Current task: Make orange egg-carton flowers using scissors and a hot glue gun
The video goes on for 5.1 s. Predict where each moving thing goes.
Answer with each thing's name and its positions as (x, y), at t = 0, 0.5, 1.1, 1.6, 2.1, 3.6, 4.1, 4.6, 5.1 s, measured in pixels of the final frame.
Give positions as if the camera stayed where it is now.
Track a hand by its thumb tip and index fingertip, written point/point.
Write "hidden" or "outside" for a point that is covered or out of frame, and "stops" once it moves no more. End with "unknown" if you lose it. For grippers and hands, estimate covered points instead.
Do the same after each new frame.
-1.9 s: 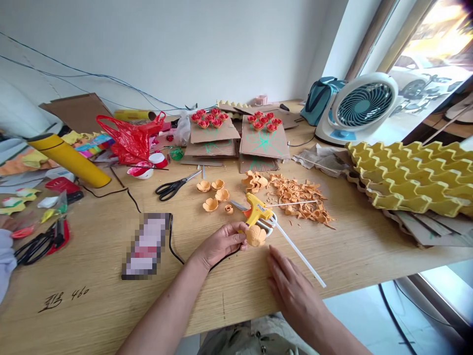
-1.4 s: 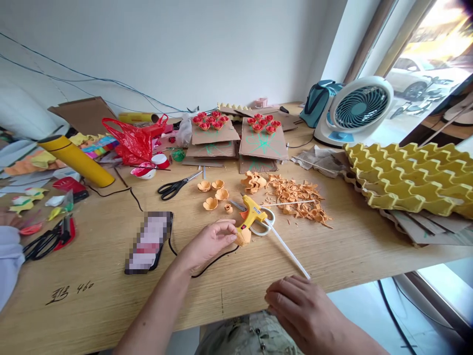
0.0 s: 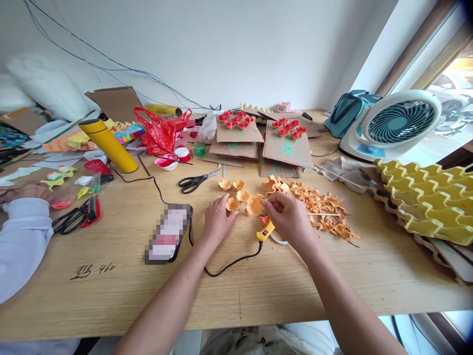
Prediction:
large orange egg-carton petal cup: (255, 205) (255, 212) (249, 219) (249, 219) (249, 219) (245, 224) stops
orange egg-carton petal cup: (232, 204) (239, 212) (239, 219) (239, 218) (241, 219) (242, 226) stops
left hand: (235, 211)/(230, 196) (247, 221)/(243, 205) (247, 228)/(250, 209) (248, 226)/(250, 208) (249, 226)/(251, 209) (243, 222)/(251, 218) stops
right hand: (262, 202)/(268, 212) (263, 208)/(267, 220) (257, 216)/(262, 226) (257, 217)/(262, 226) (257, 217)/(263, 227) (251, 219)/(249, 222) stops

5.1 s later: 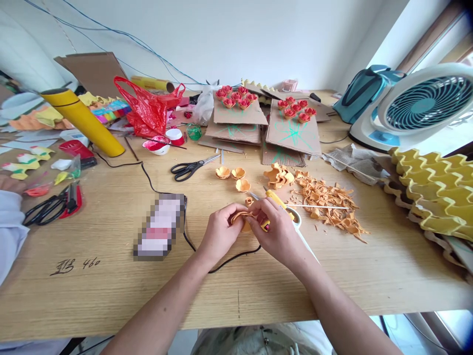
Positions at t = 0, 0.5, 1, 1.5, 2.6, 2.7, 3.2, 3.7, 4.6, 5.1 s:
large orange egg-carton petal cup: (242, 218) (244, 218) (243, 217) (243, 217) (241, 215) (242, 215) (233, 215) (225, 210) (227, 219) (229, 214)
orange egg-carton petal cup: (242, 223) (244, 223) (244, 223) (244, 222) (243, 221) (243, 221) (233, 220) (226, 216) hidden hidden
left hand: (243, 217)/(251, 214) (245, 218)/(256, 212) (248, 216)/(252, 207) (244, 217)/(253, 207) (248, 216)/(251, 212) (248, 214)/(251, 210) (238, 213)/(243, 212) (226, 209)/(230, 207) (241, 211)/(246, 213) (239, 211)/(248, 208)
right hand: (251, 217)/(249, 218) (253, 217)/(248, 217) (255, 216)/(250, 218) (254, 216)/(250, 218) (253, 214)/(249, 216) (254, 212)/(250, 214) (248, 219)/(242, 212) (226, 251)/(223, 252) (217, 338)/(230, 331) unknown

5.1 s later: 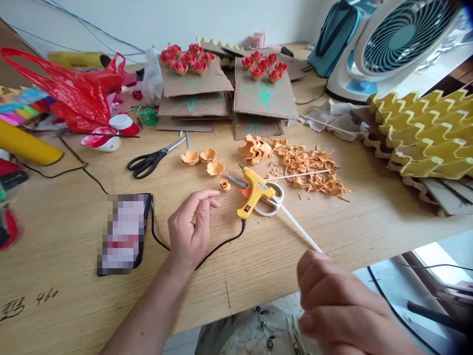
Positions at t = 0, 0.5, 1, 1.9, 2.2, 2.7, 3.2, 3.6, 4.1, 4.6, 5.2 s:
yellow hot glue gun: (255, 190) (255, 190) (254, 189) (284, 169) (278, 174) (262, 195) (263, 206) stops
small orange egg-carton flower bud: (225, 184) (225, 184) (225, 184) (224, 184) (225, 184) (199, 174) (200, 181) (201, 183) stops
left hand: (206, 201)/(218, 194) (241, 213)/(240, 195) (247, 211)/(244, 212) (224, 189)/(224, 181) (226, 188)/(227, 185) (192, 177)/(197, 169) (191, 182)/(201, 173) (194, 183)/(202, 173) stops

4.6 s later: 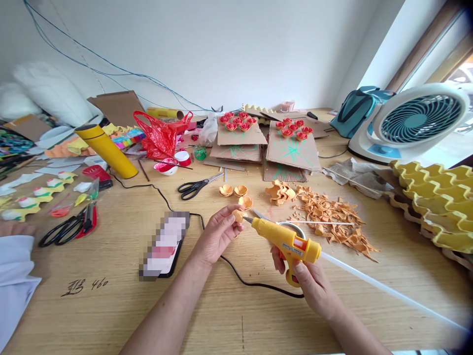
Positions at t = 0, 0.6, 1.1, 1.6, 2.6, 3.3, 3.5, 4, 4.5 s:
right hand: (292, 260)/(273, 261) (293, 260)/(273, 259) (290, 264)/(273, 266) (287, 262)/(272, 265) (288, 261)/(273, 261) (292, 252)/(273, 247) (290, 251)/(271, 244) (286, 252)/(275, 258) (281, 254)/(280, 267)

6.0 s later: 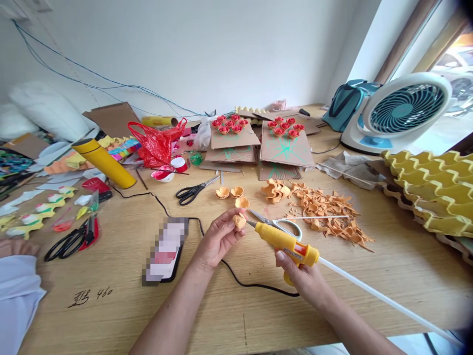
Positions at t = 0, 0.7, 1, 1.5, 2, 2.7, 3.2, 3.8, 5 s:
right hand: (278, 251)/(278, 264) (274, 254)/(274, 266) (273, 256)/(273, 268) (270, 255)/(275, 269) (269, 256)/(277, 270) (267, 256)/(272, 267) (271, 254)/(270, 266) stops

